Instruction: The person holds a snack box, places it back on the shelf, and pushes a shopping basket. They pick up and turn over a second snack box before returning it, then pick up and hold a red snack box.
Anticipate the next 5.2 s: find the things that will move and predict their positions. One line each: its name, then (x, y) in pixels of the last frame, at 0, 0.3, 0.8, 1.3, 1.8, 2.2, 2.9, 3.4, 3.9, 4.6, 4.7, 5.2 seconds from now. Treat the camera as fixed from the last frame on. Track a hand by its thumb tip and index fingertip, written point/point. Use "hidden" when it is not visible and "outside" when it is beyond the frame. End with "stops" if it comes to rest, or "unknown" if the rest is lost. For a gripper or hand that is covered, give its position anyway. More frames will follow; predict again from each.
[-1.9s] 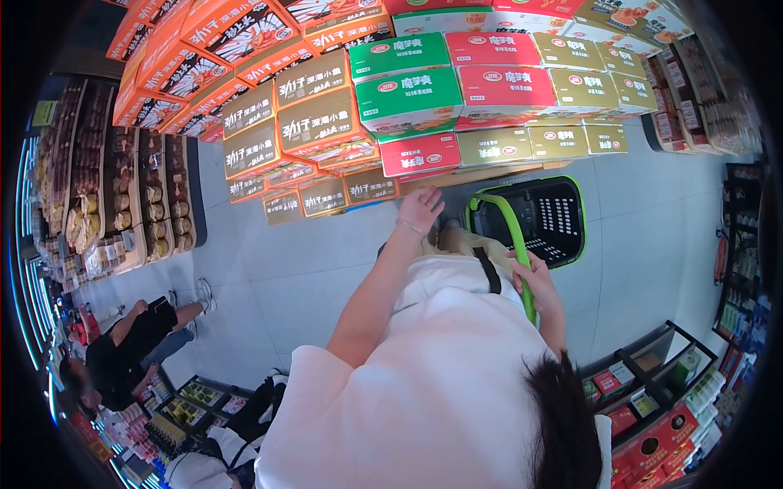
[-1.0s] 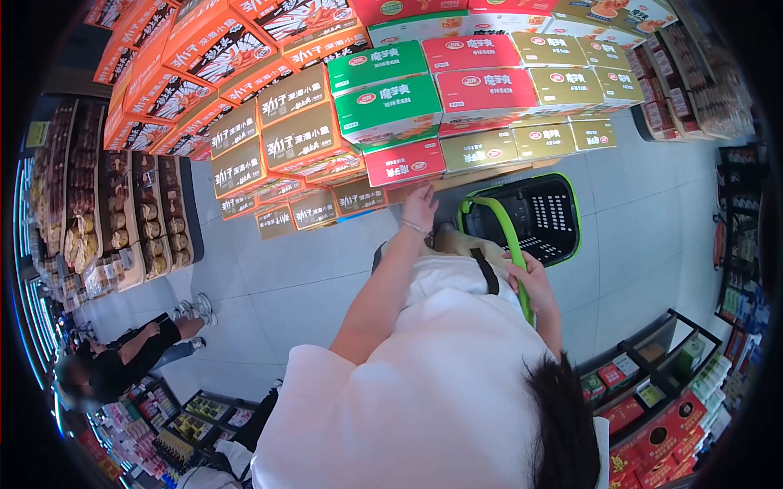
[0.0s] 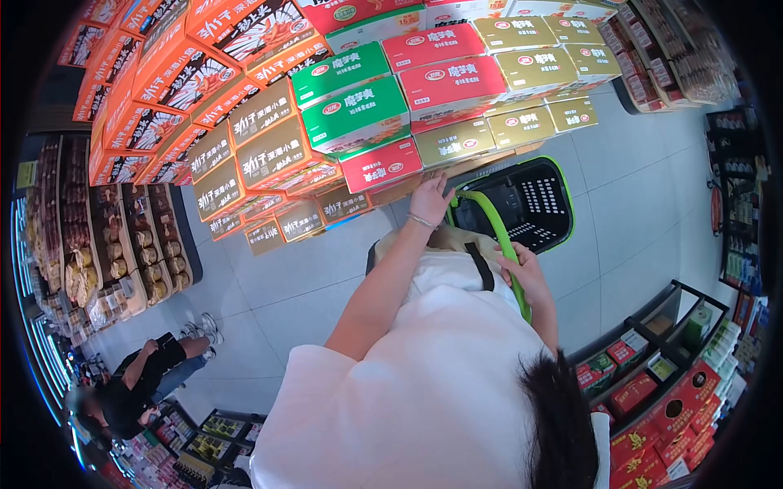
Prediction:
black shopping basket with green handle: (516, 210) (517, 211) (510, 209) (503, 209) (502, 214) (508, 212) (552, 205) (564, 198) stops
gold and white snack box: (454, 142) (454, 142) (454, 142) (454, 142) (454, 142) (454, 142) (454, 142) (454, 142) (454, 142) (454, 142) (460, 141) (470, 151)
left hand: (436, 180)/(432, 168) (435, 181)/(437, 176) (489, 208)/(467, 187) (479, 215)/(459, 185) (476, 213)/(458, 184) (478, 201)/(464, 175) (512, 190)/(493, 167) (516, 185)/(499, 164) (522, 187)/(505, 165) (470, 161)/(467, 128) (463, 162)/(459, 122) (472, 167)/(470, 132)
right hand: (499, 258)/(496, 251) (496, 259)/(494, 251) (483, 258)/(483, 249) (472, 260)/(475, 249) (469, 259)/(472, 248) (472, 247)/(474, 242) (537, 173)/(527, 166) (536, 147)/(514, 144) (535, 147)/(514, 146) (534, 149)/(526, 150) stops

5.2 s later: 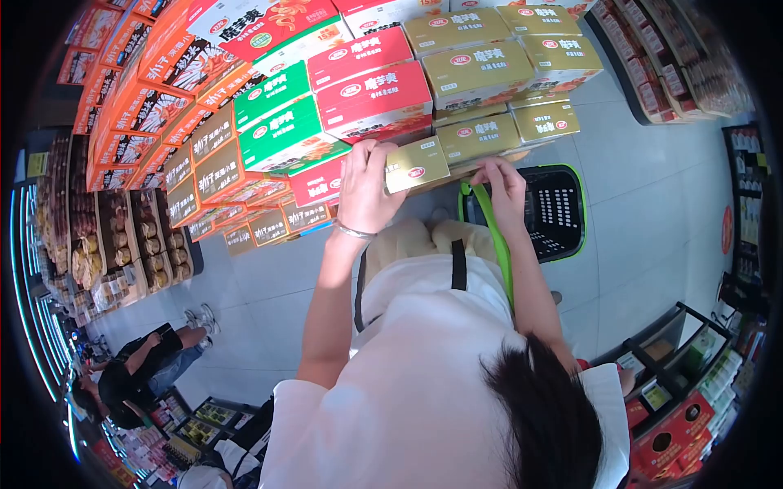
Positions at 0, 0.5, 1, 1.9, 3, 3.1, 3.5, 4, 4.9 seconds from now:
gold and white snack box: (409, 166) (417, 184) (429, 188) (434, 180) (420, 198) (419, 194) (411, 187) (414, 177) (406, 155)
left hand: (403, 184)/(395, 148) (415, 204)/(393, 148) (403, 195)/(373, 156) (402, 204)/(395, 176) (411, 230)/(395, 183) (409, 224)/(390, 181) (405, 208)/(393, 171) (404, 198)/(401, 158) (396, 177)/(394, 140)
right hand: (488, 165)/(477, 166) (458, 203)/(459, 161) (459, 197)/(459, 172) (487, 172)/(466, 165) (451, 221)/(456, 168) (456, 211)/(463, 164) (462, 195)/(456, 176) (461, 193)/(456, 182) (467, 191)/(461, 185)

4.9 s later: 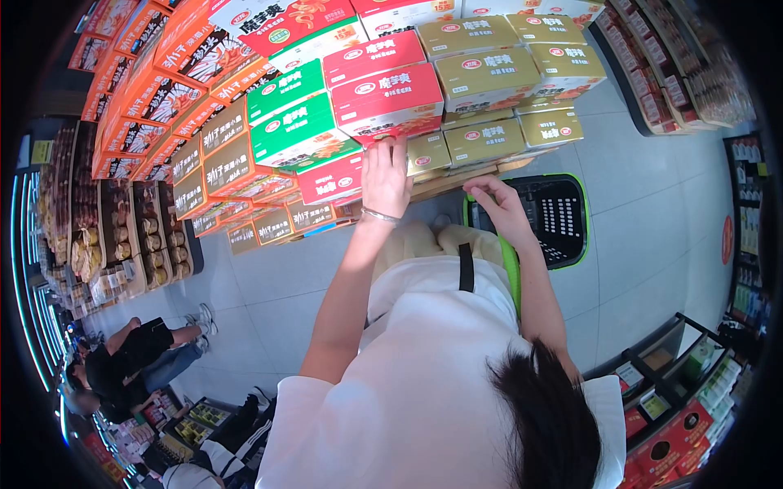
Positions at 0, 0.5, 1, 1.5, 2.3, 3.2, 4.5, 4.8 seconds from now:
gold and white snack box: (551, 128) (551, 128) (551, 128) (551, 128) (551, 126) (571, 175) (424, 192) (417, 189)
left hand: (404, 177)/(404, 140) (390, 183)/(392, 157) (394, 184)/(393, 156) (489, 237)/(502, 213) (493, 248)/(511, 222) (493, 249)/(508, 221) (389, 195)/(379, 166) (385, 195)/(379, 172)
right hand: (474, 193)/(468, 187) (474, 193)/(468, 187) (471, 195)/(465, 190) (522, 179)/(522, 170) (539, 155)/(539, 115) (586, 190)/(608, 158) (486, 171)/(453, 159) (462, 183)/(444, 173)

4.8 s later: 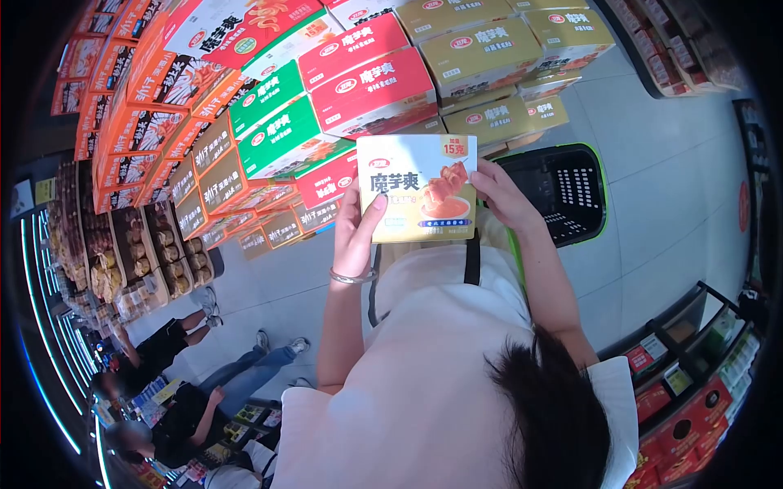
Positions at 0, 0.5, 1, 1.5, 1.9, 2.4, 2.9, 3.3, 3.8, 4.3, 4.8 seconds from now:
gold and white snack box: (417, 187) (422, 187) (422, 187) (427, 188) (465, 193) (476, 199) (469, 200) (438, 204) (432, 204) (432, 202) (437, 200)
left hand: (382, 199)/(375, 173) (369, 194)/(378, 175) (372, 200)/(377, 179) (378, 210)/(373, 176) (454, 262)/(423, 171) (470, 273)/(440, 180) (465, 274)/(428, 183) (427, 230)/(360, 160) (369, 201)/(370, 185) (367, 201)/(373, 188) (378, 204)/(372, 181)

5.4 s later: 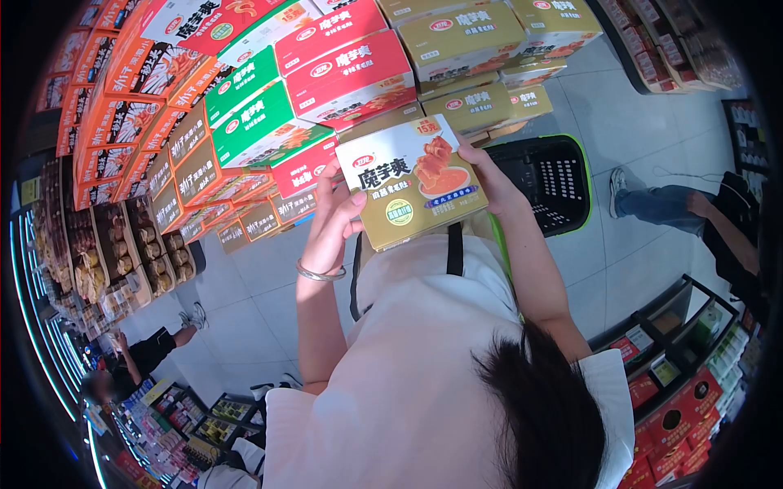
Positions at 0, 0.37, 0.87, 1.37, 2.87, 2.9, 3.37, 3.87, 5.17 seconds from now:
gold and white snack box: (412, 181) (409, 183) (487, 147) (557, 137) (543, 90) stops
left hand: (357, 193)/(343, 158) (381, 237)/(341, 148) (486, 248)/(491, 239) (513, 227)/(518, 213) unknown
right hand: (455, 145)/(433, 131) (449, 184)/(433, 146) (539, 147)/(502, 123) (575, 155)/(545, 126) (561, 103)/(564, 76) (563, 101)/(565, 75) (563, 84)/(559, 83) (567, 85)/(562, 85) (513, 125)/(502, 124)

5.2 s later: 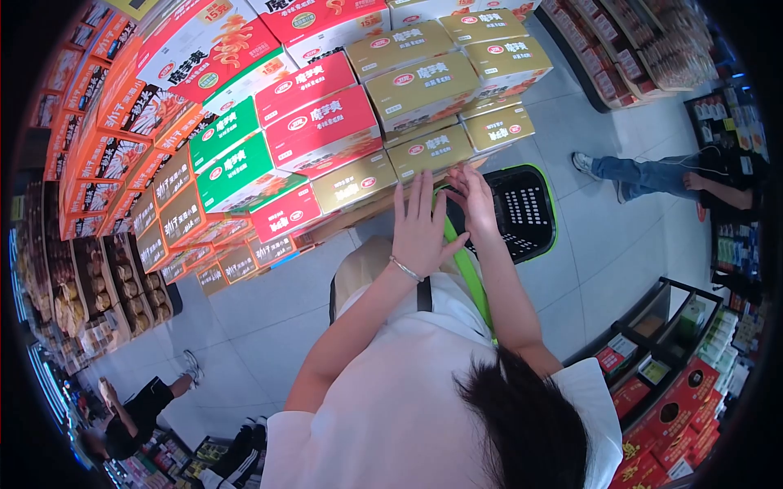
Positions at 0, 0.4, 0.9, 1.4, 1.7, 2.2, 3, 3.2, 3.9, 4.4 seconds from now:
left hand: (465, 236)/(439, 192) (462, 240)/(441, 199) (377, 241)/(376, 219) (311, 244)/(297, 225) (315, 235)/(314, 233) (290, 218)/(311, 223) (307, 239)/(315, 234) (294, 247)/(297, 242) (191, 239)/(179, 236) (157, 196)/(143, 184)
right hand: (471, 165)/(462, 164) (466, 169)/(451, 168) (446, 193)/(439, 185) (438, 202)/(432, 187) (440, 201)/(435, 185) (440, 202)/(435, 188) stops

